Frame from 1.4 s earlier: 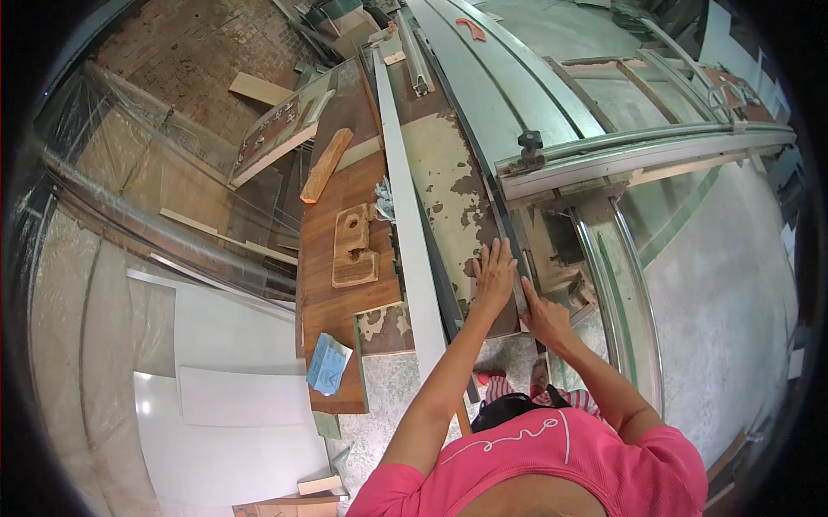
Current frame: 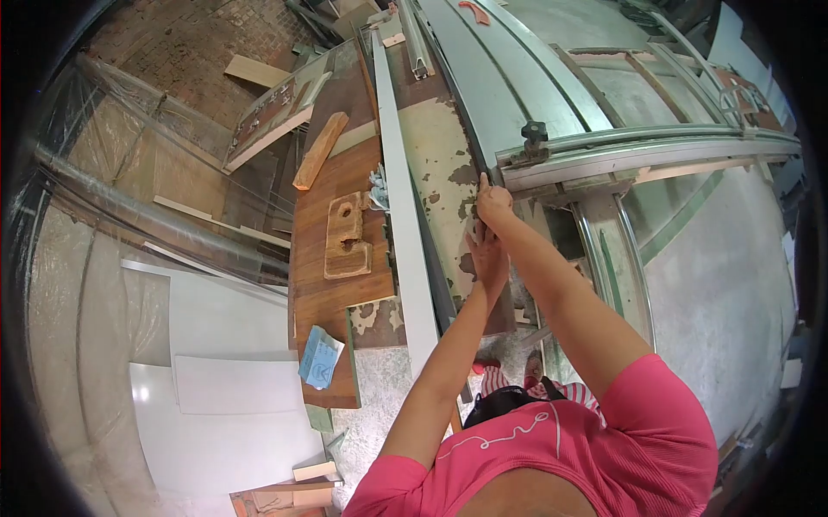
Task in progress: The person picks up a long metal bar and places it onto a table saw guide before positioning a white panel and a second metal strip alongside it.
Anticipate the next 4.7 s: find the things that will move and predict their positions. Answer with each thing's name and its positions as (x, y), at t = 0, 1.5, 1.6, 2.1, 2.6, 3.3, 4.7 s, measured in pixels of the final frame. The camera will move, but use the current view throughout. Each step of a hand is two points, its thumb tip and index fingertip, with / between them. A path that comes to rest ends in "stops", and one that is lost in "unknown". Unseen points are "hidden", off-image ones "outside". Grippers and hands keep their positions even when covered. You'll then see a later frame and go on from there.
long dark grey strip: (471, 140) (460, 108) (458, 105) (453, 93) (448, 87) (441, 76) (438, 72)
left hand: (505, 243)/(503, 218) (498, 202)/(491, 179) (498, 195)/(489, 172) (487, 177)/(481, 156) (480, 159)/(475, 140) (480, 141)/(471, 125) (473, 113)/(464, 103)
right hand: (481, 206)/(486, 169) (472, 166)/(479, 134) (470, 164)/(477, 136) (467, 143)/(472, 124) (459, 110)/(470, 128) (454, 105)/(466, 108) (453, 90)/(456, 84)

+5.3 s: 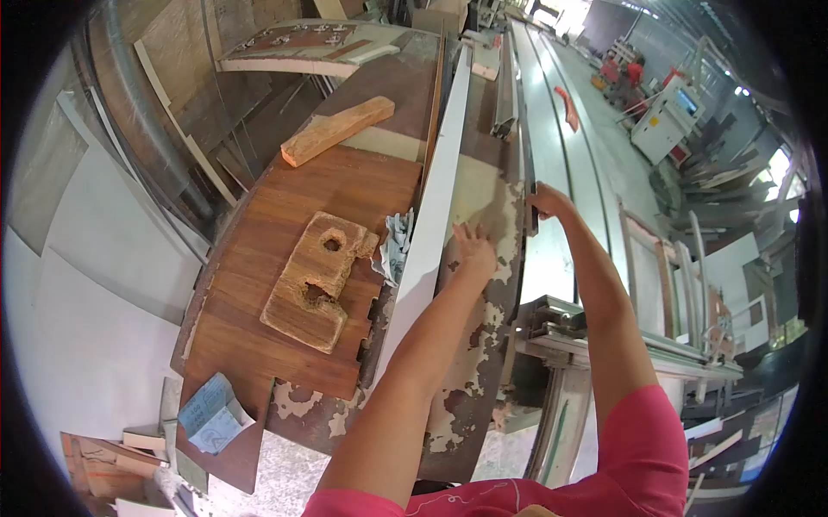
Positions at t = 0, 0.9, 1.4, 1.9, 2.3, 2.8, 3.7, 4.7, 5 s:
long dark grey strip: (525, 140) (594, 370) (580, 444) (553, 468) (537, 456) (494, 434) (418, 404) stops
long white panel strip: (437, 207) (437, 207) (437, 207) (437, 207) (437, 207) (437, 207) (409, 277) (439, 311) (457, 319)
left hand: (495, 266)/(486, 238) (535, 433)/(520, 440) (522, 492)/(504, 496) (501, 511)/(489, 510) (483, 504)/(472, 500) (451, 484)/(439, 488) (386, 494)/(379, 481) (414, 493)/(406, 472) (441, 498)/(430, 475)
right hand: (526, 197)/(532, 200) outside outside outside outside outside (405, 509)/(392, 507) outside outside

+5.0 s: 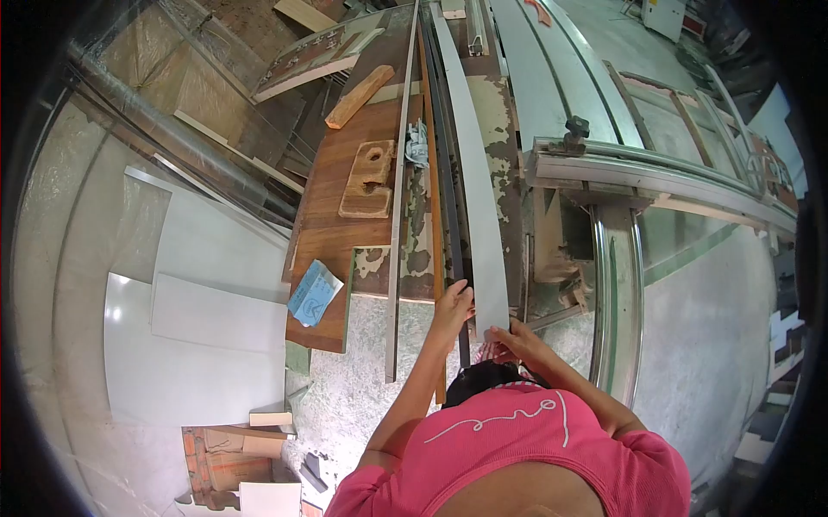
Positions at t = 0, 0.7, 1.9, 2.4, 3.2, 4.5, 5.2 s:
long white panel strip: (477, 178) (451, 176) (447, 181) (461, 198) (463, 185) (461, 174) (461, 174)
long green strip: (474, 221) (474, 221) (474, 221) (474, 221) (474, 221) (401, 367) (456, 403)
left hand: (471, 289)/(467, 282) (426, 308)/(429, 310) (405, 305)/(411, 308) (442, 318)/(426, 300) (441, 293)/(430, 281) (431, 369)/(440, 361) (503, 376)/(509, 372)
right hand: (497, 327)/(494, 333) (457, 341)/(460, 344) (441, 332)/(447, 334) (473, 331)/(476, 338) (488, 350)/(495, 357) (480, 417)/(473, 418) (492, 497)/(506, 487)

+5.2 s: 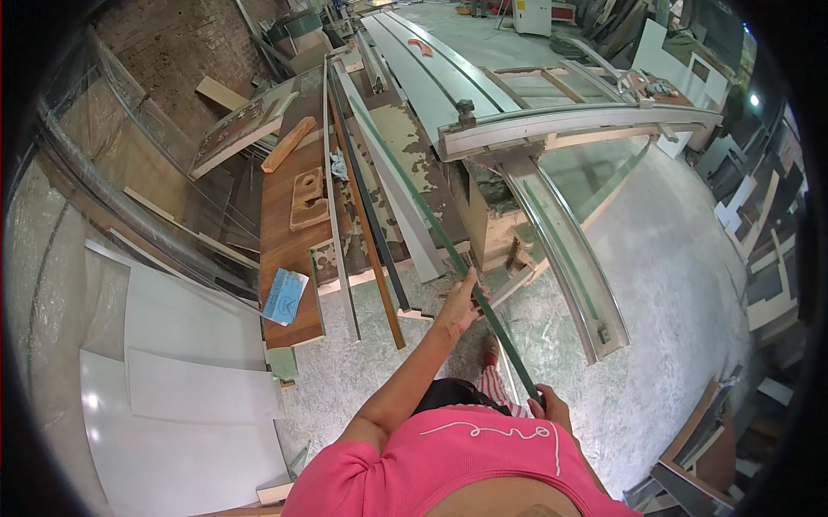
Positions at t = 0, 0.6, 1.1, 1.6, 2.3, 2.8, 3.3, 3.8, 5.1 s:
long green strip: (430, 217) (462, 203) (454, 158) (464, 118) (477, 100) (453, 88) (446, 89) (436, 80) (436, 77)
left hand: (471, 269)/(478, 278) (478, 246)/(489, 257) (479, 258)/(479, 254) (481, 238)/(461, 224) (476, 213)/(460, 199) (465, 192)/(451, 177) (460, 180)/(445, 167) (454, 176)/(442, 162) (445, 161)/(435, 148)
right hand: (530, 404)/(537, 388) (518, 383)/(529, 355) (481, 295)/(494, 272) (480, 262)/(490, 241) (480, 231)/(487, 209) (469, 205)/(473, 192) (466, 196)/(467, 190) (481, 98)/(485, 101) (481, 99)/(488, 107)

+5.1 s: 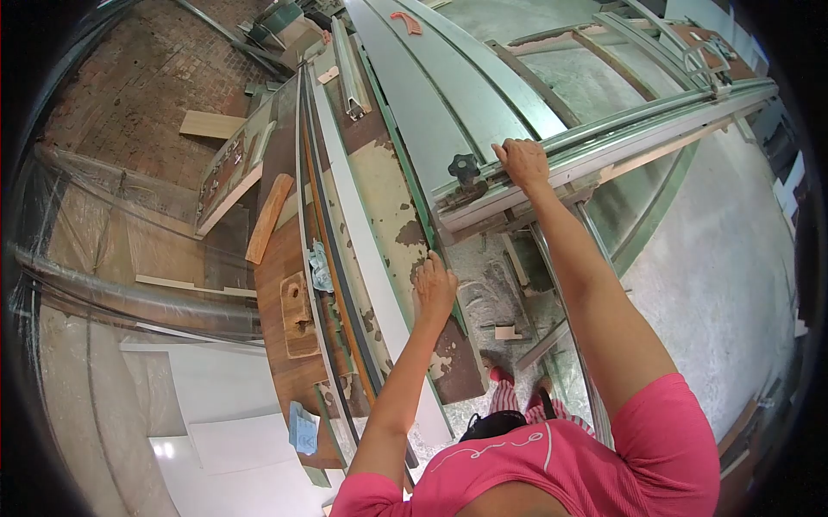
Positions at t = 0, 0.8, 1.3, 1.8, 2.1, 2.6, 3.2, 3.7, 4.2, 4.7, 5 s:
long green strip: (401, 155) (397, 147) (394, 141) (393, 135) (391, 131) (392, 120) (391, 114) (389, 112) stops
sliding saw table with crosscut fence: (528, 168) (524, 160) (522, 155) (519, 149) (516, 146) (514, 142) (511, 137) stops
left hand: (448, 272)/(432, 253) (445, 257)/(427, 237) (441, 246)/(424, 226) (438, 239)/(421, 220) (435, 234)/(420, 216) (432, 227)/(417, 208) (427, 213)/(413, 196) (421, 201)/(408, 185) (416, 188)/(404, 174) (413, 179)/(401, 166) (412, 174)/(400, 161)
right hand: (496, 146)/(510, 155) (492, 139)/(506, 146) (490, 136)/(503, 141) (487, 132)/(499, 136) (485, 129)/(497, 133) (483, 124)/(496, 128) (481, 118)/(493, 123) unknown

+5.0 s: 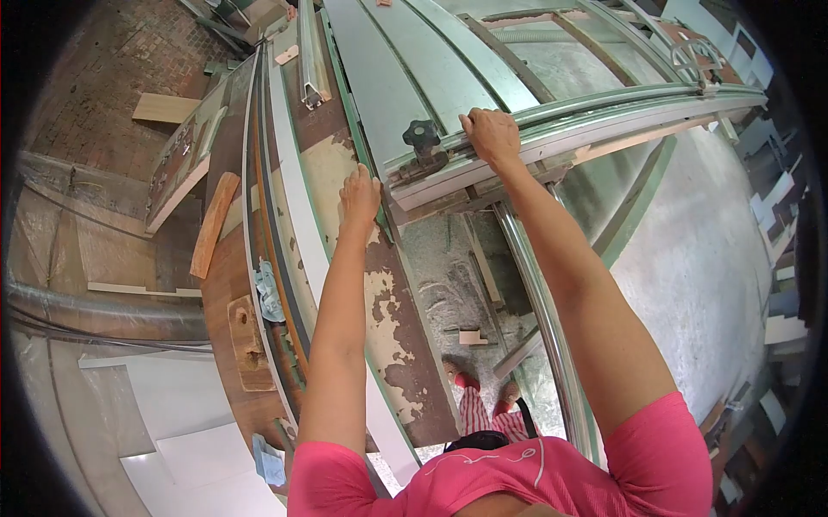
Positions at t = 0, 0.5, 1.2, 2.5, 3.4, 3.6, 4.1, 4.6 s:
sliding saw table with crosscut fence: (497, 140) (498, 142) (498, 142) (491, 133) (486, 123) (486, 122) (483, 118) (481, 116)
left hand: (374, 180)/(360, 164) (372, 168)/(359, 154) (367, 152)/(356, 141) (363, 137)/(352, 128) (363, 130)/(353, 127) stops
right hand: (463, 118)/(475, 124) (462, 119)/(475, 124) (463, 120)/(475, 125) (460, 111)/(470, 118) (457, 102)/(466, 108) (456, 100)/(465, 106) stops

